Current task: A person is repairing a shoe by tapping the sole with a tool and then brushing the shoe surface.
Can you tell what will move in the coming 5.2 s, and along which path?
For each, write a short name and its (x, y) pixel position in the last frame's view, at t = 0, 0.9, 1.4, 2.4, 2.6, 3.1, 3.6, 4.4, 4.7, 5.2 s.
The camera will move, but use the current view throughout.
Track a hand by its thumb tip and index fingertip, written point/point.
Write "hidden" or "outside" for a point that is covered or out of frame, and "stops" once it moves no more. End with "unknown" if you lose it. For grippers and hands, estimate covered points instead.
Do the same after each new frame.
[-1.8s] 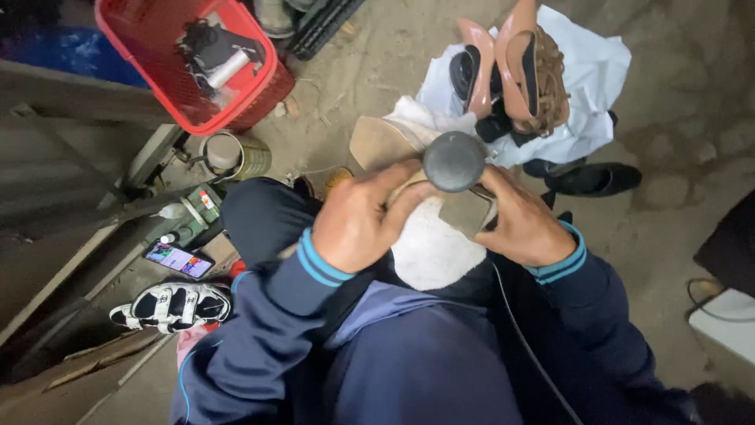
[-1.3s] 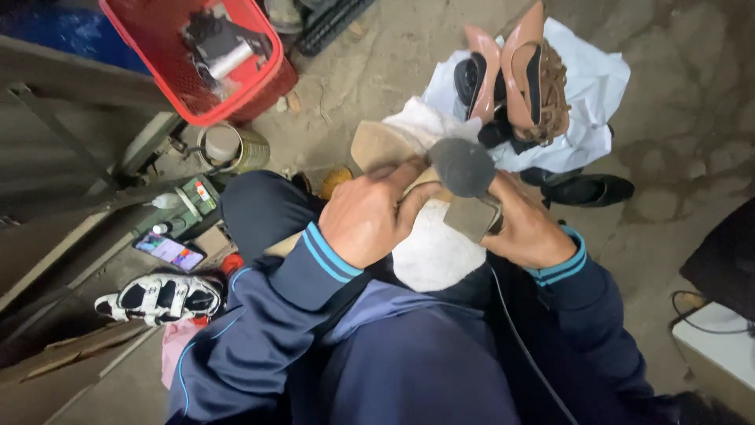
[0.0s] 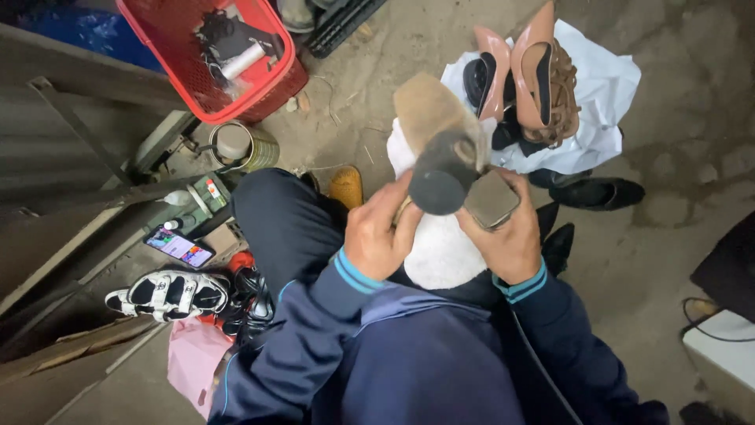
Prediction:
black rubber mallet with wooden handle: (442, 175) (425, 180) (430, 179) (426, 179) (416, 192) (401, 186) (406, 178) (375, 155) (351, 133) (365, 140)
cream block-heel shoe with tan sole: (454, 144) (472, 136) (472, 136) (472, 162) (473, 166) (459, 176) (469, 187) stops
left hand: (419, 201)/(415, 171) (407, 208)/(411, 189) (412, 205)/(416, 191) (407, 207)/(412, 192) (404, 217)/(410, 203) (391, 212)/(399, 218) (396, 207)/(400, 213) (369, 185)/(363, 218) (348, 167)/(356, 195) (358, 168)/(356, 193)
right hand: (457, 205)/(489, 176) (461, 202)/(489, 176) (456, 204)/(493, 177) (446, 219)/(502, 193) (460, 232)/(486, 192) (455, 247)/(474, 208) (464, 251)/(507, 200) (485, 252)/(503, 215) (489, 249)/(509, 209) (493, 245)/(509, 200)

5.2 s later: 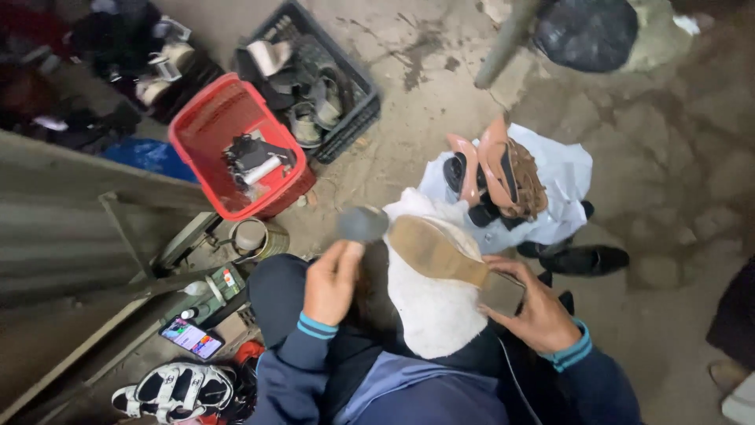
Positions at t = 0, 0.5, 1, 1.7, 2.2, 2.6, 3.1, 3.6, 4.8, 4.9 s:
black rubber mallet with wooden handle: (361, 224) (366, 220) (379, 217) (403, 239) (381, 240) (427, 265) (425, 275) (424, 290) (416, 261) (411, 259)
cream block-heel shoe with tan sole: (452, 261) (454, 261) (439, 251) (423, 238) (386, 228) (396, 229) (400, 225) (412, 227) (433, 214) (437, 211)
left hand: (356, 247)/(355, 269) (358, 242)/(364, 258) (367, 243)/(370, 237) (392, 259)/(384, 246) (374, 269)/(381, 286) (407, 287)/(410, 263) (403, 298)/(409, 283) (402, 310)/(408, 298) (406, 284)/(407, 271) (397, 287)/(402, 296)
right hand: (481, 309)/(488, 267) (487, 306)/(492, 263) (466, 293)/(473, 248) (441, 273)/(444, 234) (424, 268)/(420, 230) (430, 261)/(423, 226) (428, 265)/(436, 231) (437, 272)/(450, 239) (441, 281)/(465, 239) (443, 277)/(465, 239)

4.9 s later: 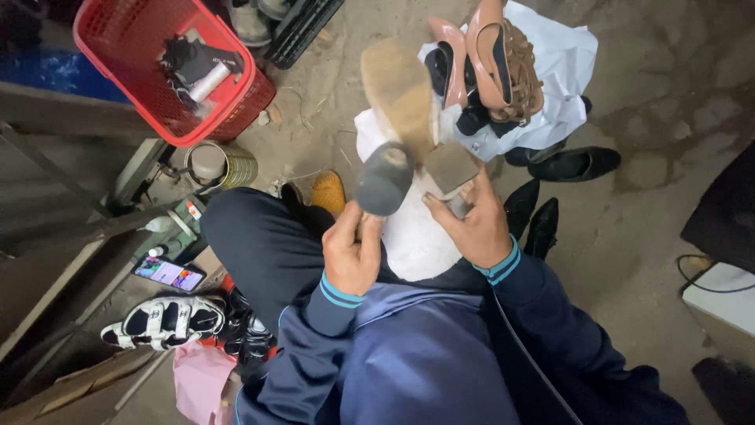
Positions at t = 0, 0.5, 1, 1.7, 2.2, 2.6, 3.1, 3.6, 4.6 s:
black rubber mallet with wooden handle: (386, 179) (391, 176) (390, 170) (389, 178) (385, 169) (385, 172) (380, 168) (378, 174) (339, 152)
cream block-heel shoe with tan sole: (414, 119) (420, 116) (419, 113) (422, 115) (427, 129) (430, 132) (431, 133) (428, 153) (445, 183)
left hand: (372, 213)/(378, 223) (379, 209)/(374, 187) (383, 201)/(372, 180) (379, 213)/(374, 191) (378, 200)/(369, 176) (376, 201)/(366, 173) (371, 200)/(363, 172) (366, 206)/(366, 187) (341, 185)/(353, 192)
right hand: (423, 197)/(448, 152) (419, 197)/(451, 152) (419, 199)/(452, 152) (423, 185)/(447, 133) (418, 200)/(444, 155) (419, 204)/(443, 163) (418, 205)/(448, 157) (436, 228)/(447, 179) (469, 249)/(468, 216)

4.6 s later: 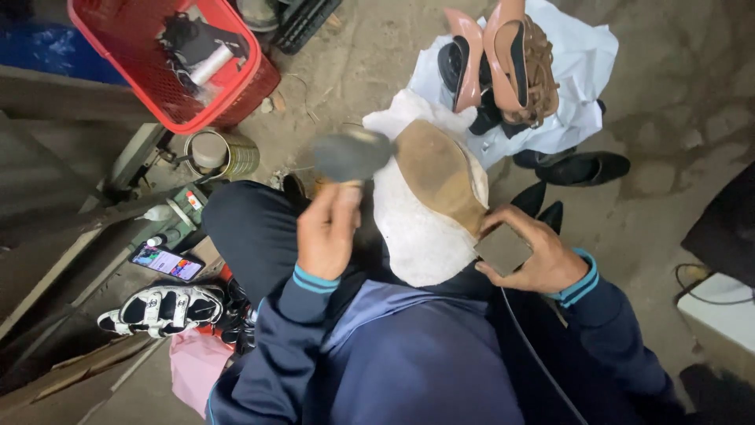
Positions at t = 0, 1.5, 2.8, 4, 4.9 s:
black rubber mallet with wooden handle: (350, 156) (367, 95) (424, 167) (449, 166) (444, 165)
cream block-heel shoe with tan sole: (458, 192) (445, 192) (450, 189) (410, 181) (397, 175)
left hand: (351, 190)/(363, 198) (353, 132)/(363, 128) (404, 195)/(398, 177) (417, 198)/(410, 169) (410, 196)/(408, 167)
right hand: (478, 262)/(480, 229) (483, 273)/(470, 227) (488, 226)/(504, 174) (473, 213)/(469, 181) (454, 214)/(465, 184)

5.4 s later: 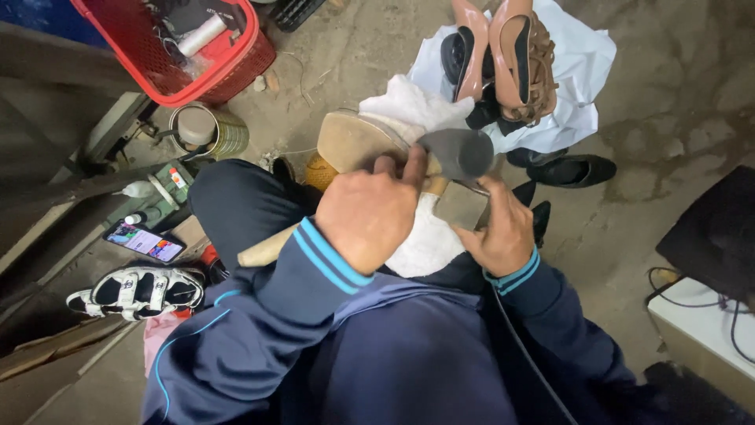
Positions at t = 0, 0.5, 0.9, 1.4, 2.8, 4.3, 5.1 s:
black rubber mallet with wooden handle: (455, 155) (448, 146) (431, 149) (395, 183) (410, 176) (401, 205) (420, 211)
cream block-heel shoe with tan sole: (399, 156) (398, 145) (424, 115) (424, 112) (466, 120) (429, 98) (437, 92)
left hand: (403, 190)/(417, 153) (407, 186)/(409, 140) (402, 187)/(395, 155) (370, 211)/(370, 178) (395, 214)/(382, 186) (382, 246)/(376, 209) (394, 244)/(396, 205)
right hand: (451, 215)/(475, 182) (425, 209)/(467, 175) (440, 185)/(486, 156) (435, 191)/(473, 173) (427, 211)/(470, 152) (408, 197)/(439, 135) (414, 176)/(412, 143)

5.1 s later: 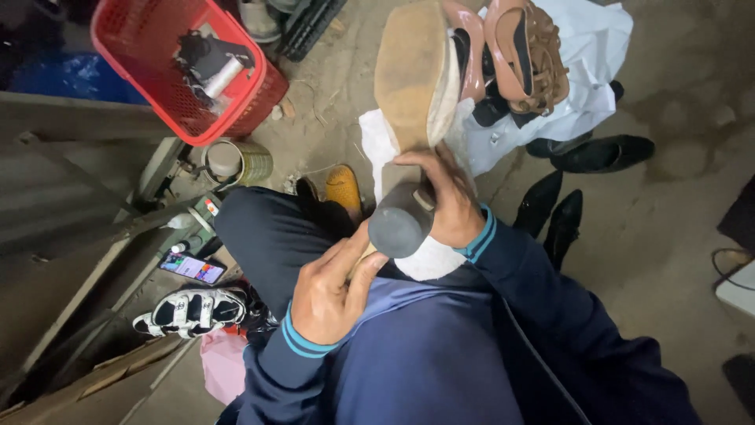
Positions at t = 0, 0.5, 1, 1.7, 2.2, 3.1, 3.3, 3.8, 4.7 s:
black rubber mallet with wooden handle: (402, 221) (394, 213) (399, 223) (404, 218) (390, 201) (372, 190) (374, 185) (346, 177) (359, 176)
left hand: (380, 254)/(379, 217) (372, 250)/(367, 222) (370, 259)/(373, 225) (379, 253)/(374, 216) (369, 239)/(359, 203) (352, 231)/(341, 196) (355, 226)/(345, 195) (338, 228)/(335, 200) (343, 219)/(339, 189)
right hand: (405, 185)/(395, 155) (393, 193)/(395, 166) (403, 189)/(403, 166) (419, 188)/(397, 176) (397, 200)/(413, 167) (391, 213)/(410, 167) (391, 217)/(413, 168) (389, 218)/(405, 168) (388, 216)/(403, 172)

